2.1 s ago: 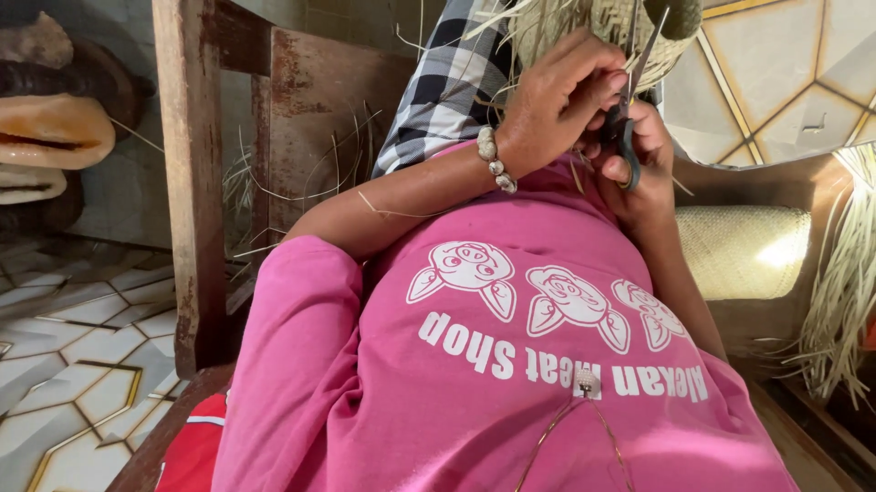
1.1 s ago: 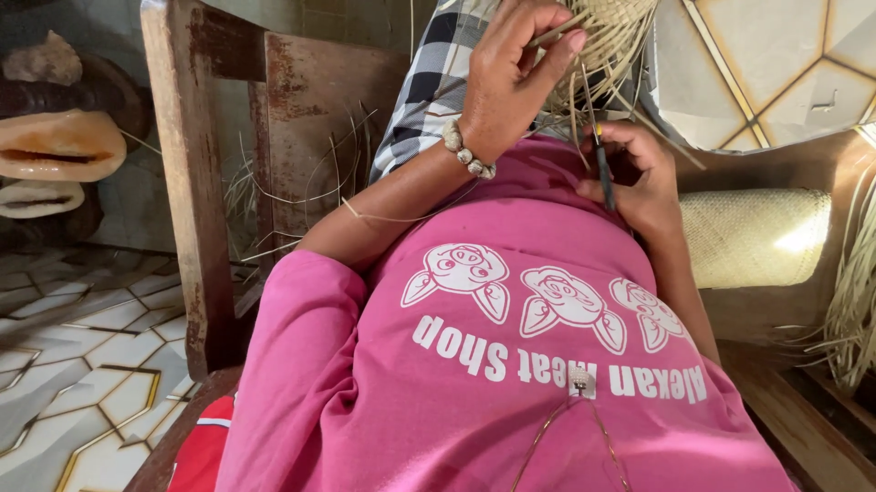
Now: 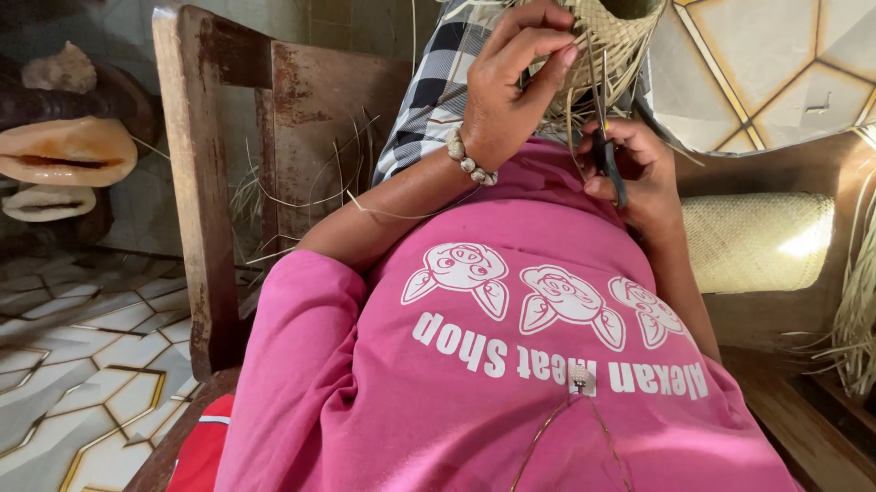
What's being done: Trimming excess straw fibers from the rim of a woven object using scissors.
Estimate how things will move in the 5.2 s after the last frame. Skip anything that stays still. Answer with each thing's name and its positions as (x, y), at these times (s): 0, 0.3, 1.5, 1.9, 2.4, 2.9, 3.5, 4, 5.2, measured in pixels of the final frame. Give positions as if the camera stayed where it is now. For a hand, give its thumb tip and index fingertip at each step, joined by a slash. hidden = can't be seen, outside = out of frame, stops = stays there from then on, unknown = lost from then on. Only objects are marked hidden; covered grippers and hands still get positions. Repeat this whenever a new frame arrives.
black-handled scissors: (602, 131) (601, 130) (599, 110) (588, 91) (582, 90) (576, 90) (597, 91) (598, 95) (591, 131)
woven straw basket: (609, 41) (610, 40) (615, 36) (612, 34) (605, 35) (594, 38) (588, 46) (594, 44) (614, 47)
left hand: (565, 46)/(572, 48) (568, 42)/(572, 41) (575, 39)/(581, 46) (563, 33)/(568, 42) (561, 23)/(558, 42) (552, 30)/(551, 46) (551, 35)/(552, 50) (560, 39)/(562, 50) (555, 63)/(553, 64)
right hand: (582, 187)/(592, 129) (580, 183)/(590, 128) (580, 169)/(584, 113) (585, 149)/(570, 93) (576, 146)/(566, 93) (554, 144)/(578, 97) (588, 158)/(596, 97) (577, 166)/(595, 98) (595, 194)/(572, 143)

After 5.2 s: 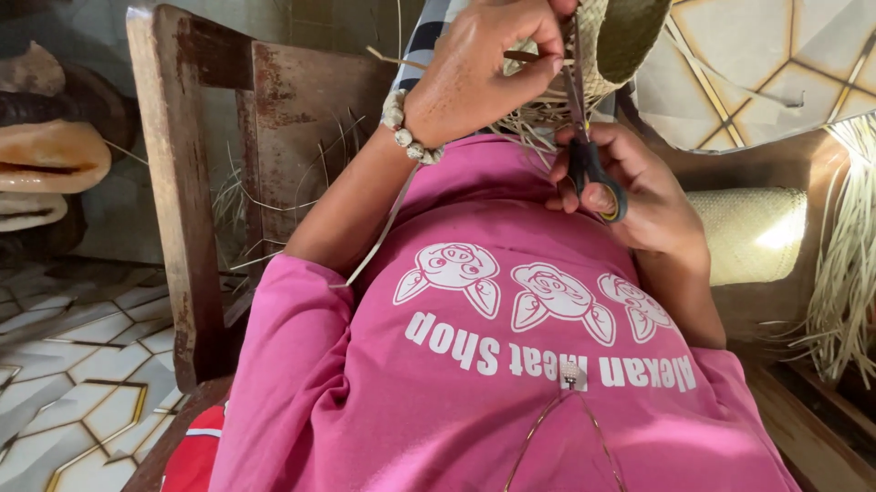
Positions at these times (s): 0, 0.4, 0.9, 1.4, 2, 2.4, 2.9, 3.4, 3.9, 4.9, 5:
black-handled scissors: (582, 130) (588, 128) (582, 122) (587, 119) (615, 145) (638, 163) outside (779, 195) (760, 242) (748, 268) (751, 262)
woven straw basket: (605, 46) (601, 48) (595, 49) (595, 47) (594, 36) (606, 15) (795, 123) (839, 105) (827, 139) (826, 195) (826, 191)
left hand: (546, 62)/(545, 63) (555, 63)/(546, 70) (549, 68)/(543, 74) (558, 63)/(554, 69) (564, 47)/(558, 61) (576, 15)/(559, 19) (834, 59)/(799, 70) (801, 72)/(801, 96) (849, 105)/(811, 101) (831, 221)/(770, 197) (828, 216)/(774, 193)
right hand: (588, 192)/(563, 141) (573, 192)/(585, 134) (568, 185)/(583, 127) (569, 181)/(585, 118) (609, 220)/(605, 152) (625, 237)/(624, 159) (787, 317)/(849, 232) (726, 273)/(764, 184) (727, 322)/(738, 236) (714, 339)/(725, 262) (714, 334)/(726, 256)

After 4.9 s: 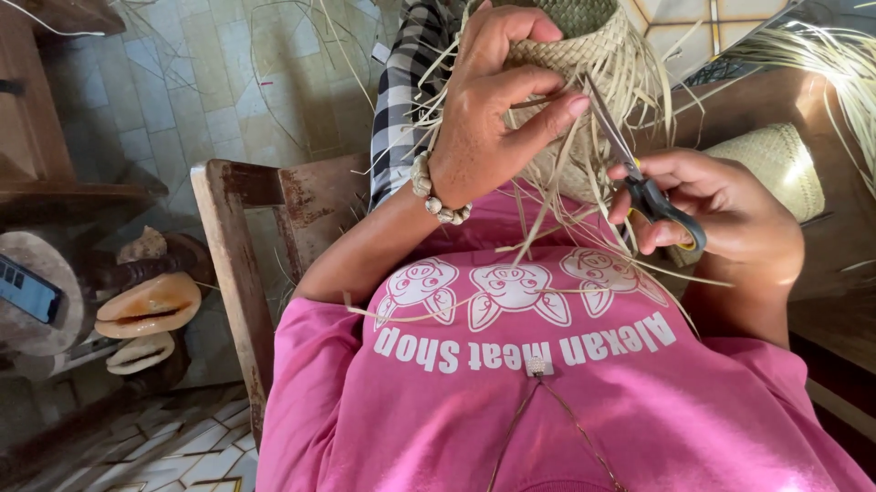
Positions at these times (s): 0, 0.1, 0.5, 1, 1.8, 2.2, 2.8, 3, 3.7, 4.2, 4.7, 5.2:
black-handled scissors: (634, 172) (626, 165) (611, 167) (614, 159) (585, 139) (580, 131) (579, 122) (575, 126) (570, 119) (577, 128) (570, 123) (578, 123)
woven straw basket: (578, 85) (579, 82) (574, 77) (574, 74) (575, 79) (576, 82) (572, 84) (568, 86) (563, 87) (559, 94) (562, 95) (564, 100)
left hand: (584, 97)/(557, 103) (584, 96)/(560, 100) (567, 94)/(545, 105) (566, 105)/(542, 117) (553, 77)/(544, 93) (555, 80)/(544, 92) (551, 83)/(538, 99) (549, 92)/(532, 107) (527, 111)/(537, 94) (540, 93)/(535, 105) (543, 96)/(529, 110) (542, 95)/(527, 114)
right hand: (641, 241)/(615, 175) (631, 234)/(606, 169) (618, 229)/(593, 169) (627, 219)/(595, 159) (587, 201)/(572, 139) (585, 190)/(573, 132) (598, 169)/(578, 122) (591, 174)/(578, 123) (581, 174)/(580, 119) (602, 173)/(583, 127) (584, 178)/(579, 124) (598, 174)/(588, 120)

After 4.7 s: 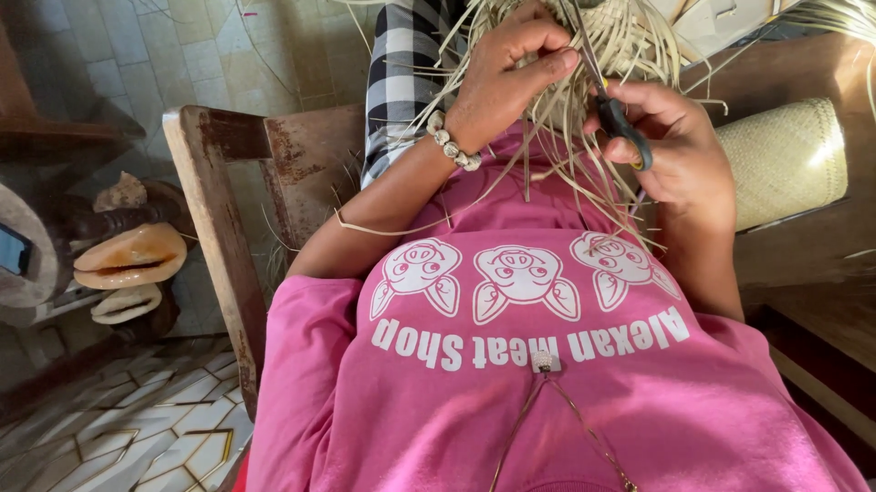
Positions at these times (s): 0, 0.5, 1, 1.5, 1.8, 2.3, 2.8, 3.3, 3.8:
black-handled scissors: (602, 90) (610, 90) (606, 88) (601, 85) (606, 107) (597, 110) (692, 148) (708, 62) (645, 25)
woven straw basket: (591, 52) (593, 58) (590, 60) (586, 49) (556, 63) (556, 63) (556, 63) (562, 60) (506, 41)
left hand: (577, 56)/(558, 72) (576, 54)/(555, 76) (572, 56)/(552, 78) (558, 83)/(536, 98) (268, 86)/(263, 81) (310, 192)/(302, 175) (386, 53)/(398, 31) (551, 27)/(542, 44) (496, 27)/(518, 26)
right hand: (611, 156)/(613, 91) (626, 151)/(621, 86) (623, 150)/(613, 87) (617, 148)/(617, 88) (619, 174)/(611, 100) (609, 176)/(603, 105) (697, 220)/(690, 133) (670, 133)/(708, 50) (603, 35)/(644, 13)

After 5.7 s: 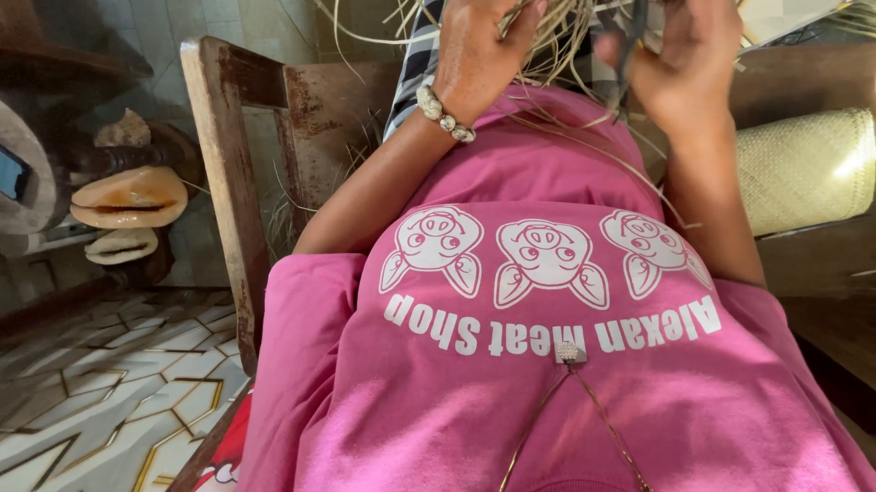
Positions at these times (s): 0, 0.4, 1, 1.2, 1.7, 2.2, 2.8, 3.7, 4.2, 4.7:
black-handled scissors: hidden (594, 56) (582, 65) (580, 56) (568, 36) (567, 35) (566, 36) (560, 56) (576, 9) (576, 2)
woven straw basket: (558, 30) (551, 29) (538, 28) (539, 31) (537, 38) (537, 41) (535, 42) (538, 29) (513, 28) (522, 19)

